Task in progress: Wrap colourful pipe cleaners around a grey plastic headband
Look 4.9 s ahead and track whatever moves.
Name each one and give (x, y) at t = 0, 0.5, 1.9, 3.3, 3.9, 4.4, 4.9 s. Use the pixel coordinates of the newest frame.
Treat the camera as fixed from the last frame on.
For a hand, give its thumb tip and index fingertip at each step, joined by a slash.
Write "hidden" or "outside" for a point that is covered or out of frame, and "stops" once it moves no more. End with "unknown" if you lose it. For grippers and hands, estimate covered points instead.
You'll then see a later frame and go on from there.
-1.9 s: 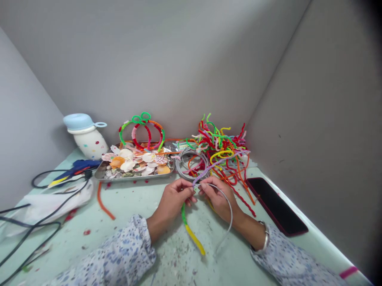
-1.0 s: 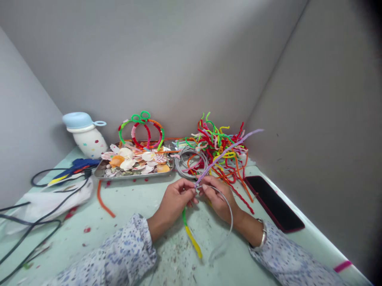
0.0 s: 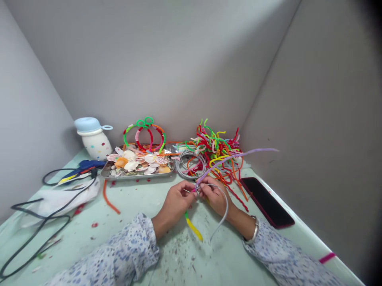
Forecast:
partly wrapped grey headband: (204, 184) (205, 189) (205, 194) stops
purple pipe cleaner: (230, 156) (245, 169) (252, 186) (266, 196) (274, 214) (260, 206) (261, 219)
left hand: (198, 193)/(197, 191) (197, 199)/(197, 198) (195, 196)/(194, 201) stops
right hand: (201, 184)/(197, 186) (201, 191)/(195, 189) (201, 195)/(194, 195) (200, 194)/(195, 194) stops

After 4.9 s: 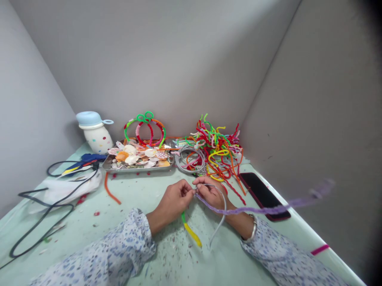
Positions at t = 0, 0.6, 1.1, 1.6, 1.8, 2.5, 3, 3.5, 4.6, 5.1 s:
partly wrapped grey headband: (203, 185) (203, 186) (202, 186) (200, 179) (200, 180) (198, 179) (198, 179) (197, 184) (196, 184) (193, 184)
purple pipe cleaner: (257, 211) (230, 221) (230, 237) (226, 224) (222, 236) (202, 226) (235, 237) (237, 239) (229, 225) (229, 227)
left hand: (194, 191)/(192, 195) (192, 194)/(191, 195) (191, 195)/(190, 196) (191, 186)/(189, 190) (192, 186)/(191, 189) (194, 185)/(191, 189) (195, 185)/(191, 190) (196, 188)/(190, 193) (192, 186)/(189, 188) (190, 183)/(188, 191)
right hand: (199, 185)/(193, 184) (199, 186)/(193, 185) (198, 187)/(192, 186) (194, 188)/(191, 184) (195, 187)/(191, 185) (196, 185)/(190, 184) (197, 186)/(193, 189) (196, 187)/(194, 191) (202, 177)/(193, 183) (197, 185)/(193, 183)

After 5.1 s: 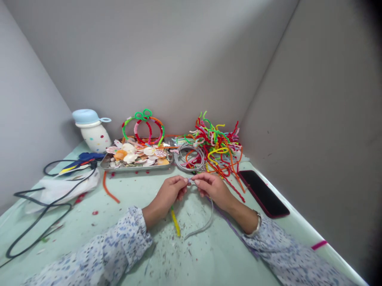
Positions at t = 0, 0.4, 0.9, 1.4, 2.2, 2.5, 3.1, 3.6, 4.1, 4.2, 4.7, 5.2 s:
purple pipe cleaner: (229, 222) (229, 223) (230, 223) (229, 223) (229, 223) (229, 223) (229, 222) (216, 190) (222, 170) (247, 157) (219, 173) (233, 180)
right hand: (195, 181)/(192, 179) (195, 181)/(195, 184) (195, 181)/(195, 184) (195, 181)/(195, 184) (195, 180)/(195, 184) (195, 180)/(195, 184) (194, 181)/(192, 182) (196, 181)/(191, 172) (201, 176)/(197, 168) (200, 177)/(195, 169) (195, 180)/(192, 181) (195, 181)/(193, 184)

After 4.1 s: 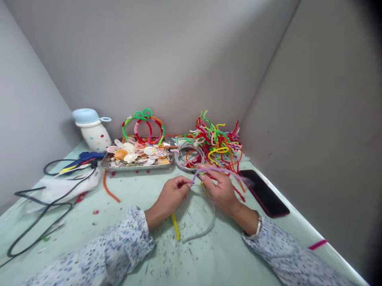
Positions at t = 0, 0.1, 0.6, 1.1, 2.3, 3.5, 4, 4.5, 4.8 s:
purple pipe cleaner: (222, 170) (248, 157) (219, 173) (233, 180) (220, 172) (214, 174) (216, 176) (227, 195) (225, 194)
right hand: (202, 176)/(197, 168) (201, 177)/(196, 169) (195, 180)/(193, 181) (196, 181)/(193, 184) (196, 183)/(193, 182) (196, 185)/(193, 185) (198, 187)/(194, 185) stops

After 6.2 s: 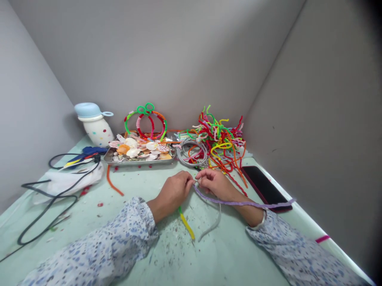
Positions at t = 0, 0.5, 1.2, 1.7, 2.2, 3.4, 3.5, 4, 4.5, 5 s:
purple pipe cleaner: (240, 203) (241, 205) (238, 204) (237, 213) (238, 212) (213, 161) (217, 161) (206, 170) (198, 180) (198, 189)
right hand: (201, 183)/(197, 180) (202, 183)/(197, 180) (201, 181)/(198, 178) (200, 181)/(197, 178) (199, 177)/(192, 174) (196, 181)/(193, 179) (196, 181)/(194, 179) (199, 181)/(198, 184) (199, 183)/(197, 186) (200, 185)/(197, 188)

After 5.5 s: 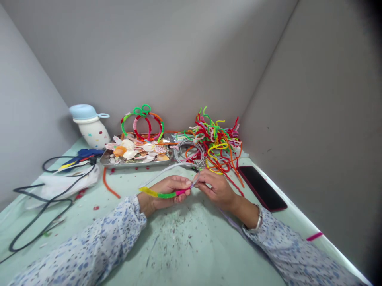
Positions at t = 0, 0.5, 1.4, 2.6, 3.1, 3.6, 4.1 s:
partly wrapped grey headband: (195, 180) (188, 169) (192, 179) stops
purple pipe cleaner: (230, 220) (234, 213) (208, 163) (212, 162) (213, 161) (216, 164) (218, 165)
left hand: (192, 185)/(189, 187) (185, 169)/(182, 172) (190, 181)/(190, 180) (193, 180)/(192, 184) stops
right hand: (197, 183)/(193, 185) (198, 171)/(195, 174) (194, 180)/(193, 182) (195, 181)/(195, 179) (196, 181)/(196, 178) (199, 182)/(197, 180) (200, 183)/(197, 180)

